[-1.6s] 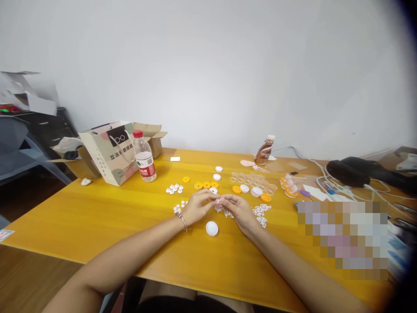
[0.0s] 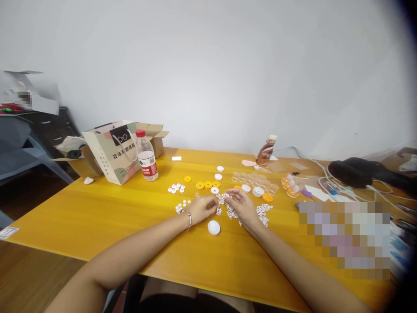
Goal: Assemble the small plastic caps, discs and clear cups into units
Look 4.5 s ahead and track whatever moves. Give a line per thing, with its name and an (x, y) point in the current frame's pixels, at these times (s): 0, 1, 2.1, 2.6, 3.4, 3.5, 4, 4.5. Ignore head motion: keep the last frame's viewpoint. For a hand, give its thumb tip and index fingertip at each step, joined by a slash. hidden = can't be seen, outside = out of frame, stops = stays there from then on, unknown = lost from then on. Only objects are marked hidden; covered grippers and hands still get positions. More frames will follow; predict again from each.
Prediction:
large white round cap: (214, 228) (214, 228) (214, 228) (214, 228) (213, 226) (213, 226) (216, 226) (220, 218)
small white plastic frame: (225, 197) (220, 200) (220, 200) (220, 201) (212, 219) (213, 219) (215, 222) hidden
small white plastic frame: (219, 210) (218, 200) hidden hidden hidden hidden hidden hidden
left hand: (216, 208)/(218, 208) (217, 200)/(220, 197) (217, 203)/(222, 198) (220, 202)/(221, 198) (213, 222)/(217, 220) (213, 223)/(217, 220) (216, 226)/(219, 222) (238, 177)/(238, 169)
right hand: (225, 197)/(229, 192) (220, 204)/(221, 195) (220, 203)/(222, 195) (222, 202)/(228, 197) (215, 234)/(217, 222) (215, 234)/(217, 223) (218, 230)/(216, 222) (220, 228)/(219, 212)

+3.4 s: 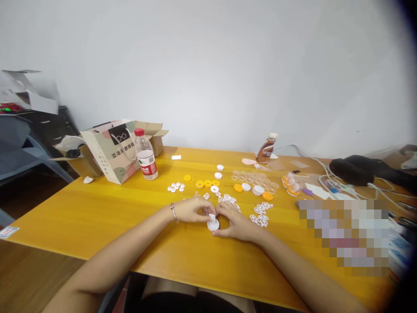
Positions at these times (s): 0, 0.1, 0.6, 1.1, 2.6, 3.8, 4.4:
large white round cap: (213, 225) (213, 225) (215, 225) (220, 217) (217, 207) (218, 210) (216, 205)
clear plastic cup: (236, 176) (236, 176) (236, 176) (236, 176) (215, 201) stops
left hand: (213, 221)/(217, 218) (212, 222)/(216, 219) (216, 224)/(218, 221) (238, 176)/(238, 167) (215, 203)/(218, 196) (212, 202)/(221, 197) (213, 196)/(214, 194)
right hand: (215, 233)/(216, 221) (215, 233)/(217, 221) (217, 228)/(216, 221) (220, 226)/(219, 211) (217, 211)/(212, 205) (219, 211)/(215, 212) (216, 211)/(209, 199)

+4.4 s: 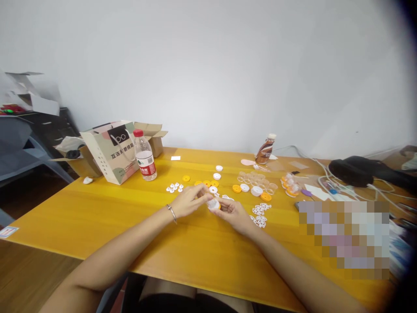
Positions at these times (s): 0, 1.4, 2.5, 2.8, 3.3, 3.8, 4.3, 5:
left hand: (211, 197)/(212, 195) (212, 207)/(212, 205) (211, 203)/(215, 191) (214, 201)/(209, 203) (211, 204)/(217, 195) (211, 211)/(219, 189) (210, 205)/(216, 204) (220, 211)/(220, 203)
right hand: (214, 212)/(207, 200) (214, 214)/(207, 206) (215, 209)/(208, 199) (215, 212)/(209, 201) (216, 211)/(209, 210) (216, 211)/(210, 208) (215, 211)/(207, 205) (223, 205)/(223, 200)

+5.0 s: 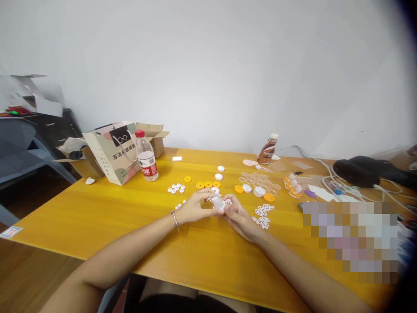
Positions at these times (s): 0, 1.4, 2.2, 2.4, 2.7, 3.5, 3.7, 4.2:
large white round cap: (219, 205) hidden hidden (279, 177) stops
clear plastic cup: (217, 202) hidden hidden (281, 175) stops
yellow plastic disc: (188, 179) (188, 179) (188, 179) (188, 179) (188, 179) (188, 179) (188, 179) (205, 192)
small white disc: hidden hidden hidden hidden (181, 186) (208, 215) stops
left hand: (222, 212)/(222, 204) (209, 201)/(216, 198) (186, 174)/(189, 172) (179, 176)/(181, 175) (184, 185)/(183, 186) (209, 213)/(208, 211) (198, 185)/(197, 184) (206, 195)/(205, 189)
right hand: (225, 206)/(225, 201) (278, 173)/(286, 173) (256, 169)/(254, 167) (225, 187)/(222, 188) (224, 197)/(221, 199) stops

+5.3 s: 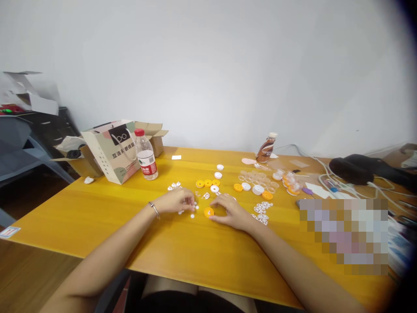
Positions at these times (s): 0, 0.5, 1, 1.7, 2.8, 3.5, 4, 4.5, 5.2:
yellow plastic disc: (209, 212) (208, 212) (208, 213) (210, 213) (210, 212) (211, 201) (212, 201) (211, 202) (214, 200)
left hand: (195, 209)/(193, 207) (197, 195)/(198, 196) (193, 191)/(195, 193) (210, 209)/(209, 210) (211, 212)/(209, 210) (208, 200)/(209, 197) (194, 217)/(194, 217) (209, 206)/(211, 206) (193, 201)/(194, 198)
right hand: (213, 217)/(212, 208) (211, 219)/(210, 210) (211, 218)/(210, 210) (210, 217)/(210, 212) (210, 217)/(209, 212) (211, 206)/(210, 197) (213, 205)/(212, 195) (213, 208)/(209, 198) (216, 202)/(213, 195)

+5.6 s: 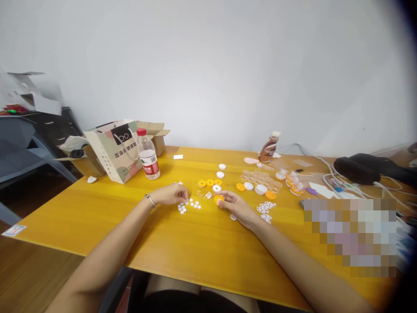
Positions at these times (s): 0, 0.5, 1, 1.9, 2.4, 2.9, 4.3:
yellow plastic disc: (219, 200) (218, 201) (210, 209) (213, 202) (220, 195) (220, 195) (218, 201)
tiny white gear: hidden hidden (212, 207) (213, 199) (222, 193) (222, 192) hidden
tiny white gear: (186, 203) (188, 206) (210, 209) (212, 204) (220, 198) (220, 197) hidden
white round cap: (249, 186) (249, 186) (249, 186) (249, 186) (243, 185) (238, 183) (213, 201)
left hand: (186, 202)/(186, 201) (183, 208)/(186, 210) (210, 203)/(209, 205) (209, 196)/(209, 194) unknown
right hand: (219, 202)/(217, 195) (218, 203)/(214, 195) (209, 211)/(208, 201) (214, 207)/(213, 196) (221, 202)/(219, 189) (220, 201)/(220, 189) (215, 207)/(217, 199)

